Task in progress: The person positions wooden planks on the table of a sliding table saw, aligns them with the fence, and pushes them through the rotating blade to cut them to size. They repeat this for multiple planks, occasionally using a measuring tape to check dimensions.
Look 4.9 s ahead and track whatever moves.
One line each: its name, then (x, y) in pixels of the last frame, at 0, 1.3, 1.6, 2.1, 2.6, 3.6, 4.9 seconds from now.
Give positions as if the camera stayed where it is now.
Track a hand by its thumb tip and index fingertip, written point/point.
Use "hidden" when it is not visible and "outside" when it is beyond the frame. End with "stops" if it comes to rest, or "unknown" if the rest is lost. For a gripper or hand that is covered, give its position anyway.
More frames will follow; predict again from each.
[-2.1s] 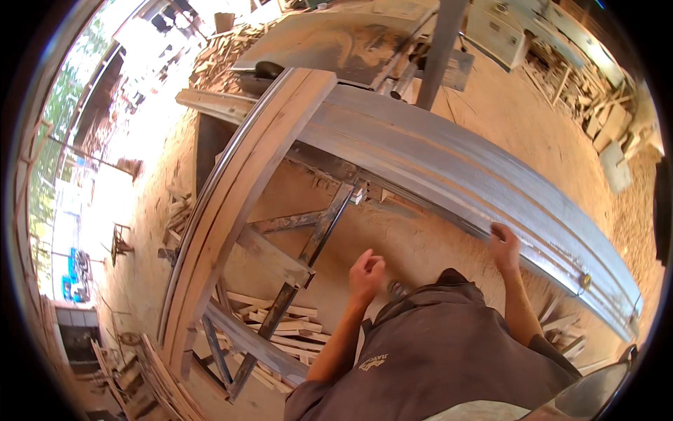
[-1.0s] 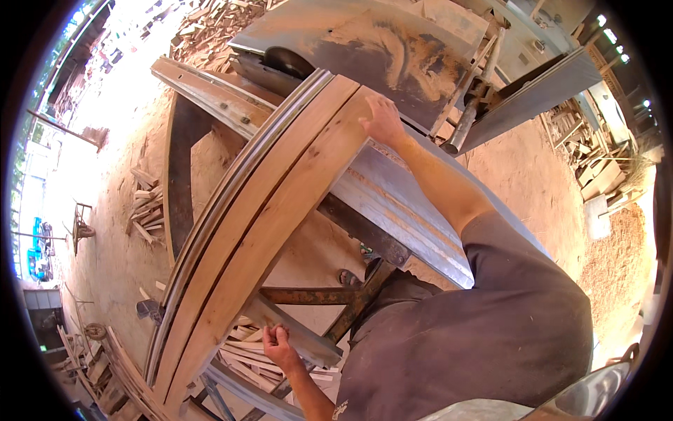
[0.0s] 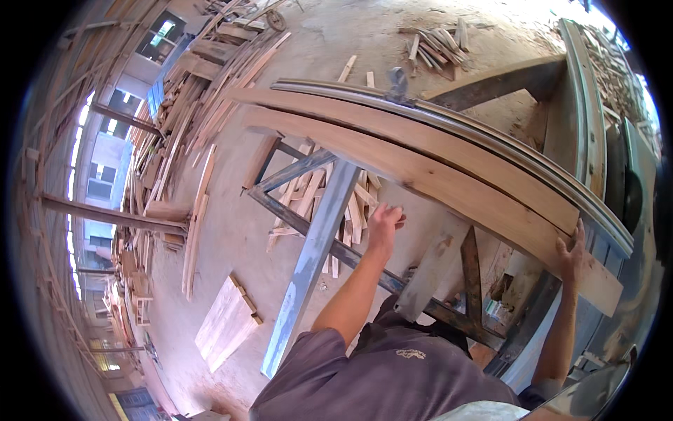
wide wooden plank: (452, 189) (354, 251) (339, 297) (391, 382) (453, 414) outside outside
left hand: (398, 209)/(392, 203) (316, 236)/(346, 220) (343, 286)/(359, 286) (411, 378)/(424, 392) (460, 416)/outside outside outside
right hand: (565, 237)/(581, 221) (441, 367)/(463, 353) outside outside outside outside outside

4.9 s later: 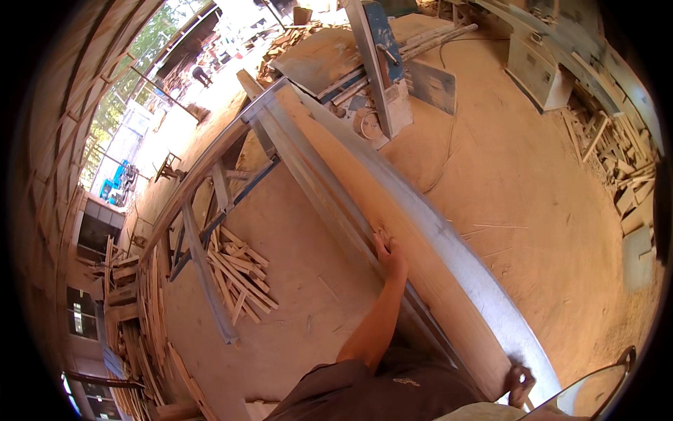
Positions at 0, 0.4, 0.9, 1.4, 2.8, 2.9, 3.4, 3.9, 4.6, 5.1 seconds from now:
wide wooden plank: (394, 219) (398, 214) (401, 188) (401, 186) (393, 177) (395, 175) (395, 176) (398, 182) (395, 179) (388, 166)
metal sliding saw table: (363, 226) (363, 226) (363, 226) (363, 226) (363, 226) (363, 226) (363, 226) (363, 226) (363, 226) (354, 194)
left hand: (393, 236)/(376, 230) (407, 234)/(388, 230) (399, 196)/(380, 193) (395, 196)/(376, 193) (389, 186)/(370, 178) (390, 187)/(372, 178) (394, 189)/(375, 179) (398, 197)/(378, 193) (383, 184)/(365, 181) (385, 179)/(368, 178)
right hand: (520, 370)/(520, 365) (531, 358)/(526, 365) (532, 321)/(528, 325) (526, 314)/(521, 314) (516, 301)/(514, 297) (518, 303)/(516, 300) (521, 301)/(519, 297) (528, 310)/(525, 307) (515, 297)/(510, 291) (517, 294)/(509, 287)

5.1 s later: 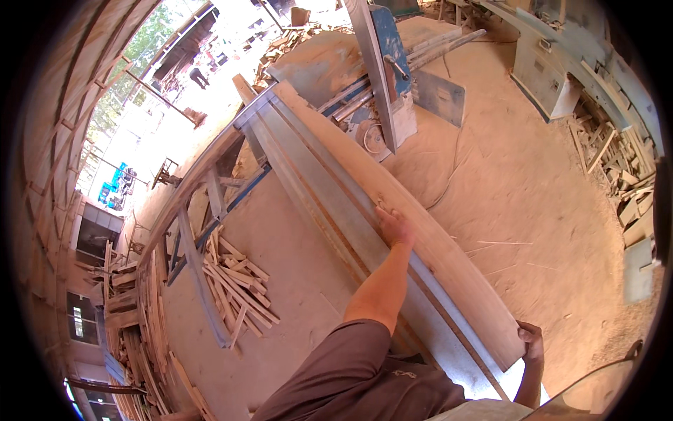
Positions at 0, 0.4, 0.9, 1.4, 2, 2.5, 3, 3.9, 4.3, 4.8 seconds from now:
wide wooden plank: (397, 198) (391, 191) (379, 178) (370, 172) (363, 162) (355, 152) (342, 141) (339, 137) (329, 131) (323, 124)
metal sliding saw table: (360, 226) (351, 218) (340, 205) (334, 202) (326, 191) (321, 183) (311, 170) (310, 166) (302, 160) (297, 151)
left hand: (393, 211)/(375, 207) (386, 201)/(369, 197) (378, 189)/(362, 186) (368, 179)/(352, 177) (356, 166)/(342, 164) (348, 155)/(335, 153) (339, 145)/(328, 144) (337, 147)/(330, 148) (327, 142)/(320, 142) (321, 134)/(315, 135)
right hand: (521, 334)/(514, 323) (515, 324)/(509, 312) (508, 310)/(501, 299) (501, 299)/(492, 288) (489, 279)/(481, 270) (477, 259)/(469, 254) (458, 235)/(452, 233) (448, 224)/(447, 222) (402, 238)/(397, 225) (386, 209)/(380, 201)

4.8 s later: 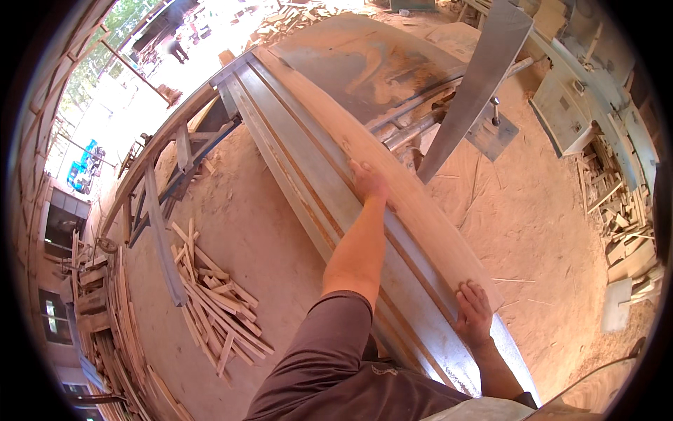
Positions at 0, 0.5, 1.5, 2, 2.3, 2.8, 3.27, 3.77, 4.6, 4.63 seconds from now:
wide wooden plank: (379, 160) (379, 160) (366, 151) (346, 134) (334, 124) (321, 114) (312, 108) (304, 97) (291, 84) (291, 84)
metal sliding saw table: (339, 198) (355, 211) (352, 214) (340, 195) (334, 188) (324, 176) (316, 170) (309, 157) (293, 137) (292, 137)
left hand: (363, 165)/(350, 162) (334, 199)/(318, 190) (324, 231)/(302, 229) (309, 206)/(290, 205) (304, 196)/(286, 196) (298, 183)/(281, 184) (289, 174)/(272, 173) (282, 159)/(266, 159) (262, 132)/(251, 136) (262, 132)/(251, 136)
right hand: (464, 303)/(460, 295) (452, 280)/(447, 269) (434, 258)/(426, 243) (412, 226)/(404, 212) (402, 210)/(394, 198) (389, 196)/(381, 184) (374, 184)/(366, 173) (360, 163)/(352, 152) (329, 130)/(323, 122) (328, 129)/(323, 121)

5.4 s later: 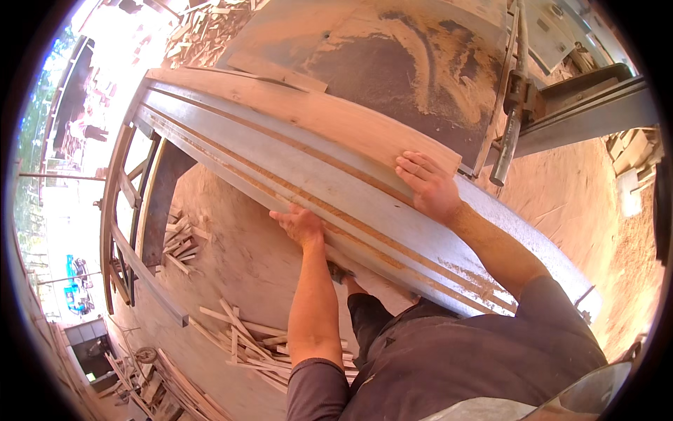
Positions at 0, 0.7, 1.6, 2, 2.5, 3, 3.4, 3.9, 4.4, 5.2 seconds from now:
wide wooden plank: (316, 114) (294, 104) (274, 98) (268, 96) (259, 96) (249, 92) (226, 93) (220, 89) (218, 95) (227, 112)
metal sliding saw table: (347, 195) (328, 184) (312, 174) (308, 172) (304, 172) (299, 168) (290, 164) (277, 151) (256, 146) (219, 122)
left hand: (291, 205)/(272, 214) (267, 188)/(250, 197) (246, 175)/(235, 182) (239, 172)/(229, 178) (231, 167)/(221, 174) (225, 162)/(220, 168) (218, 157)/(209, 163) (218, 154)/(209, 164) (221, 160)/(207, 166) (243, 75)/(259, 63)
right hand: (417, 183)/(401, 170) (381, 161)/(367, 152) (346, 143)/(333, 134) (335, 138)/(321, 129) (319, 130)/(305, 123) (304, 123)/(292, 117) (287, 118)/(277, 111) (302, 138)/(322, 118) (290, 156)/(315, 141) (289, 175)/(311, 170)

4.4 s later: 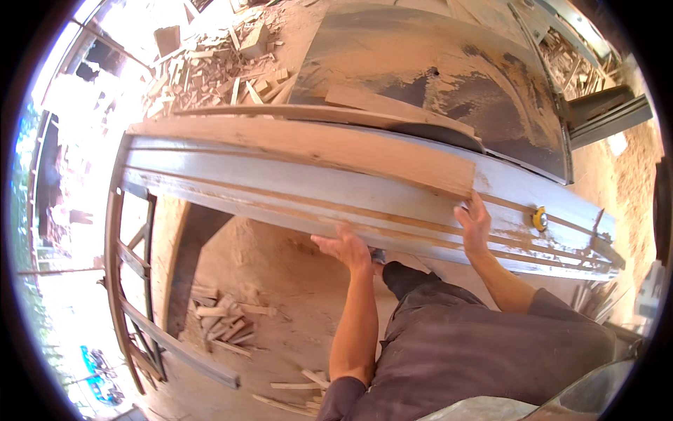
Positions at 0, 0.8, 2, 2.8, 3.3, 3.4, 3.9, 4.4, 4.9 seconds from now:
wide wooden plank: (310, 143) (312, 164) (263, 192) (222, 249) (231, 264) (235, 262) (272, 287) (257, 276) (245, 264)
metal sliding saw table: (357, 200) (316, 178) stops
long thin wood strip: (321, 113) (327, 120) (238, 102) hidden hidden hidden hidden hidden hidden
left hand: (334, 227)/(308, 237) (331, 114)/(349, 99) (335, 263)/(338, 254) (295, 312)/(306, 297) (309, 323)/(319, 309) (312, 324)/(321, 308) (309, 325)/(319, 311) (311, 329)/(319, 313) (316, 328)/(323, 314)
right hand: (457, 207)/(466, 187) (454, 226)/(468, 215) (436, 266)/(437, 258) (330, 366)/(333, 321) (337, 357)/(338, 324) (344, 351)/(348, 318) (348, 352)/(348, 328) (348, 356)/(347, 328) (349, 358)/(350, 328)

